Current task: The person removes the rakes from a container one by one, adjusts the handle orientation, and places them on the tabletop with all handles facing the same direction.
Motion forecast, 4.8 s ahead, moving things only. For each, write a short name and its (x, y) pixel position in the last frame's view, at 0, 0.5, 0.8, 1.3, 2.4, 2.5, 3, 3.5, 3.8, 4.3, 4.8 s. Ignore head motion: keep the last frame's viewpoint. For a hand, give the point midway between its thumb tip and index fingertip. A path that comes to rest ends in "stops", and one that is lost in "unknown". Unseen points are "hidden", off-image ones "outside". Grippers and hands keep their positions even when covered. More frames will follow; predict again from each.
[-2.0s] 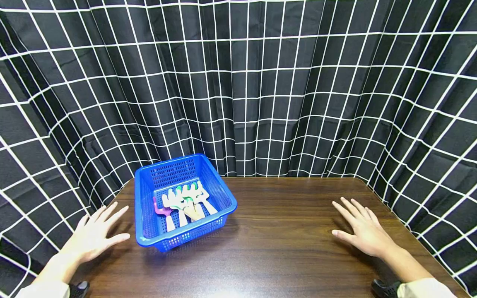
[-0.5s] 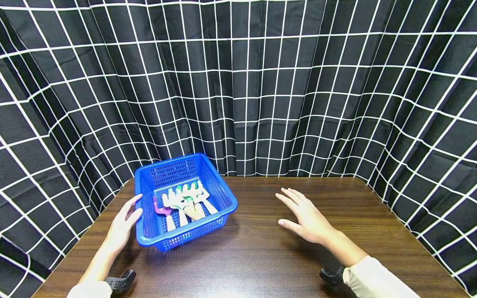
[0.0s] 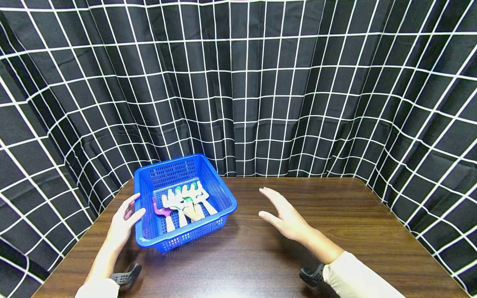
right hand: (265, 202) (252, 201) (242, 198) (230, 193) (198, 193) (194, 195) (187, 205) (187, 214) (187, 217) (188, 220) (191, 214)

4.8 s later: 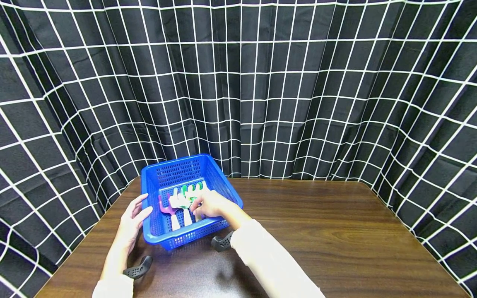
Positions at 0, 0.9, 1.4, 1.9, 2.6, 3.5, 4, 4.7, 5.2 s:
pale yellow rake with wooden handle: (189, 205) (200, 201) (213, 186) (237, 175) (251, 183) (251, 190) (247, 192) stops
right hand: (197, 212) (218, 185) (235, 175) (257, 171) (269, 182) (268, 196) (262, 204) (260, 205) (262, 201)

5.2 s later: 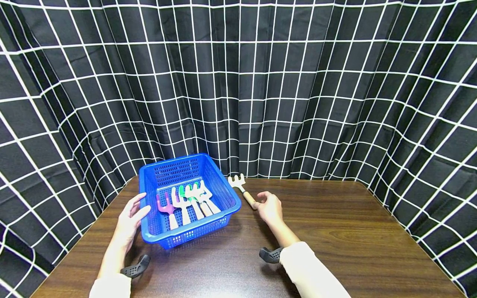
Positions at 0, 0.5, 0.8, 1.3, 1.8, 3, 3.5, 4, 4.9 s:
right hand: (261, 201) (256, 195) (252, 190) (238, 185) (225, 185) (202, 199) (201, 211) (198, 216) (198, 216)

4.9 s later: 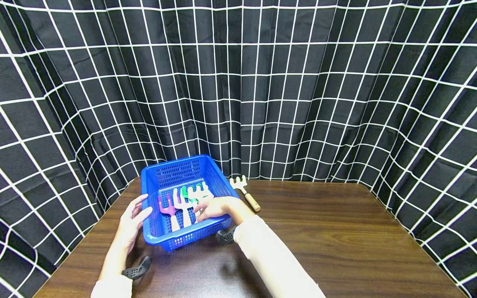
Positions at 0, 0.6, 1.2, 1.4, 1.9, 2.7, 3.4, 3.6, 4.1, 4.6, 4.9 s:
pale green rake with wooden handle: (199, 199) (199, 199) (201, 200) (202, 200) (200, 200) (204, 200) (221, 176) (233, 171) (254, 173) (263, 184) (266, 188)
right hand: (200, 217) (202, 216) (202, 221) (203, 223) (203, 210) (214, 187) (240, 174) (252, 172) (272, 176) (280, 185) (281, 189)

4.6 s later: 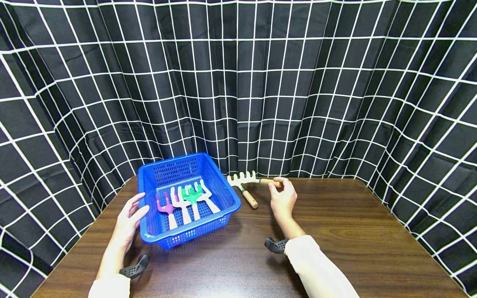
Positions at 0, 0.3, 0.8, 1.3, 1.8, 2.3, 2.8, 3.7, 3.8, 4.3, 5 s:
pale green rake with wooden handle: (260, 181) (263, 185) stops
right hand: (277, 182) (278, 186) (280, 191) (278, 196) (276, 199) (275, 198) stops

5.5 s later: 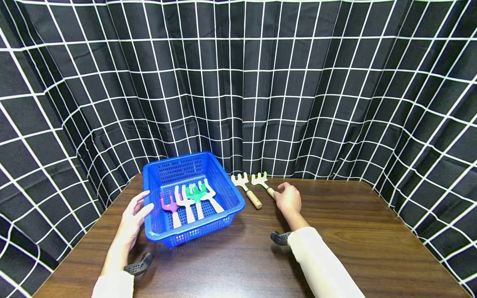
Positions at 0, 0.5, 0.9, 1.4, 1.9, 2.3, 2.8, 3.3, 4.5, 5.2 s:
pale blue rake with wooden handle: (212, 199) (212, 199) (212, 199) (212, 199) (212, 199) (212, 199) (212, 199) (210, 196) (212, 188) (215, 193)
right hand: (282, 191) (265, 181) (245, 179) (225, 179) (214, 186) (211, 193) (208, 202) (206, 208) (217, 185) (225, 180)

